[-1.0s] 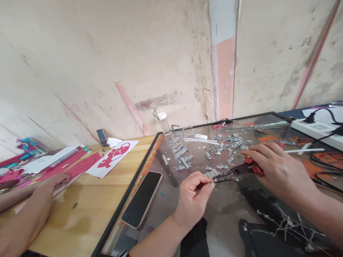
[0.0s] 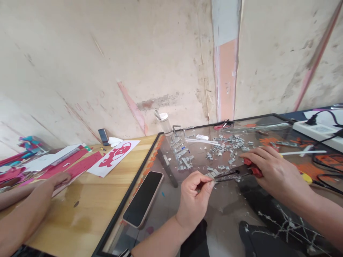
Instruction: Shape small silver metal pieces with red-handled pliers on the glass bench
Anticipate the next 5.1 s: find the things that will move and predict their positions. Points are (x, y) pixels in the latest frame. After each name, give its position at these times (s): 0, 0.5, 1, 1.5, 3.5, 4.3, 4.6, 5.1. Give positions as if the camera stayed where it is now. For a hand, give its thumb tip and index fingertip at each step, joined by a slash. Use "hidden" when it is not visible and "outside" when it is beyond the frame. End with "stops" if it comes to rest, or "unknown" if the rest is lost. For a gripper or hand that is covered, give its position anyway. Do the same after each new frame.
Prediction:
red-handled needle-nose pliers: (242, 170) (241, 171) (240, 171) (238, 172) hidden (239, 177) stops
thin silver metal wire piece: (214, 182) (215, 182) (215, 183) (212, 180) (214, 189) (216, 195) (215, 202) (213, 197)
left hand: (211, 182)/(212, 188) (213, 183)/(214, 187) (213, 183)/(213, 188) (210, 182)/(212, 186) (215, 186)/(213, 187) (213, 196)/(216, 198) (216, 200)/(218, 201) (214, 189)/(211, 189)
right hand: (256, 166)/(242, 158) (256, 167)/(241, 158) (254, 166)/(241, 162) (255, 170)/(238, 164) unknown

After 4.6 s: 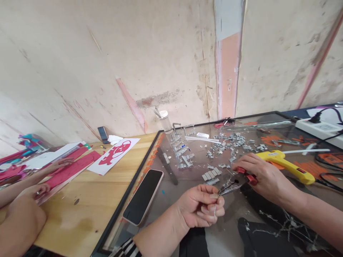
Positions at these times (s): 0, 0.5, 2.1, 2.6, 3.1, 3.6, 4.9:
red-handled needle-nose pliers: (241, 178) (239, 177) (241, 171) (240, 171) (239, 178) (249, 163) (239, 171)
thin silver metal wire piece: (217, 202) (214, 196) (215, 184) (211, 181) (207, 177) (207, 176) (210, 181)
left hand: (217, 200)/(219, 201) (215, 189)/(212, 188) (213, 180)/(215, 181) (213, 177)/(214, 181) (207, 172)/(208, 179) (207, 173)/(207, 180) (210, 178)/(209, 183)
right hand: (247, 174)/(235, 173) (248, 175)/(236, 175) (256, 171)/(243, 170) (256, 172)/(246, 173) (255, 181)/(255, 188) (264, 163)/(251, 158) (256, 166)/(247, 165)

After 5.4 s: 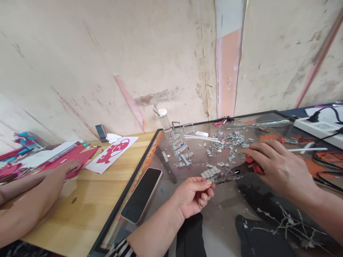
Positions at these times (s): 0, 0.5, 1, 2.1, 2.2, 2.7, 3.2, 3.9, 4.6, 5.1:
thin silver metal wire piece: (212, 183) (213, 185) (214, 186) (207, 177) (207, 177) (209, 177) (210, 179) stops
left hand: (212, 184)/(211, 187) (212, 188)/(213, 189) (212, 189)/(213, 191) (205, 177)/(210, 182) (205, 178)/(211, 182) (205, 180)/(213, 180) (207, 179)/(211, 183) (211, 178)/(209, 185) stops
right hand: (256, 160)/(244, 152) (253, 160)/(243, 155) (253, 161)/(244, 156) (255, 169)/(241, 165) (256, 170)/(241, 167) (255, 170)/(245, 171) (250, 170)/(245, 174) (256, 160)/(245, 154) (254, 159)/(246, 155) (256, 161)/(245, 157)

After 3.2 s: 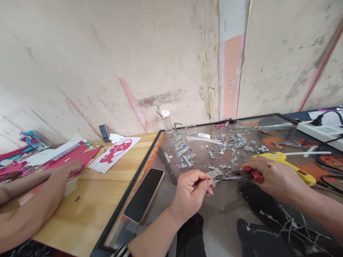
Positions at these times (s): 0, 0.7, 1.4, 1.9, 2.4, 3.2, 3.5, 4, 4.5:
right hand: (252, 173)/(247, 176) (259, 162)/(247, 156) (257, 162)/(249, 157) (258, 163)/(247, 159) (259, 163)/(248, 158) (259, 162)/(248, 157) (261, 163)/(250, 155) (259, 163)/(250, 155) (262, 162)/(250, 157)

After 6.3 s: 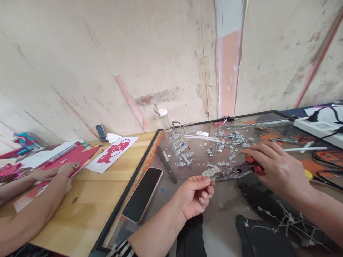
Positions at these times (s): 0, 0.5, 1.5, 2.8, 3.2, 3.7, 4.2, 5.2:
red-handled needle-nose pliers: (243, 169) (244, 171) (244, 172) (243, 171) (246, 172) (246, 169) (246, 174) (248, 175)
thin silver metal wire piece: (212, 181) (214, 184) (216, 188) (213, 185) (215, 188) (213, 184) (216, 188) (218, 192)
left hand: (211, 182)/(211, 184) (212, 186)/(213, 187) (214, 187)/(213, 191) (213, 184)/(211, 188) (213, 189)/(213, 192) (211, 182)/(211, 187) (217, 186)/(213, 192) (218, 189)/(214, 194)
right hand: (257, 161)/(243, 153) (254, 162)/(241, 155) (254, 164)/(240, 156) stops

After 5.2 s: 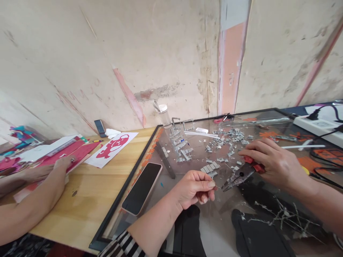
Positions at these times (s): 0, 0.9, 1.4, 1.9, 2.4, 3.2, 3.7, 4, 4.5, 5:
red-handled needle-nose pliers: (246, 171) (247, 158) (248, 154) (247, 154) (246, 154) (249, 152) (248, 152) (248, 156) (250, 158) (249, 162)
thin silver metal wire piece: (216, 186) (204, 166) (217, 156) (221, 161) (221, 163) (222, 165) (228, 168) (224, 163) (227, 167) (228, 169)
left hand: (216, 184)/(212, 189) (204, 164)/(205, 167) (217, 154)/(214, 155) (217, 157)/(217, 158) (219, 158)/(219, 160) (221, 161)/(222, 163) (228, 166)/(228, 169) (225, 163)/(223, 165) (226, 165)/(226, 168) (225, 167)/(230, 168)
right hand: (254, 159)/(240, 154) (255, 158)/(244, 156) (260, 155)/(246, 151) (260, 155)/(249, 152) (260, 155)/(249, 153) (260, 155)/(247, 153) (245, 161)/(244, 164) (257, 160)/(242, 154) (265, 158)/(243, 150) (256, 159)/(240, 155)

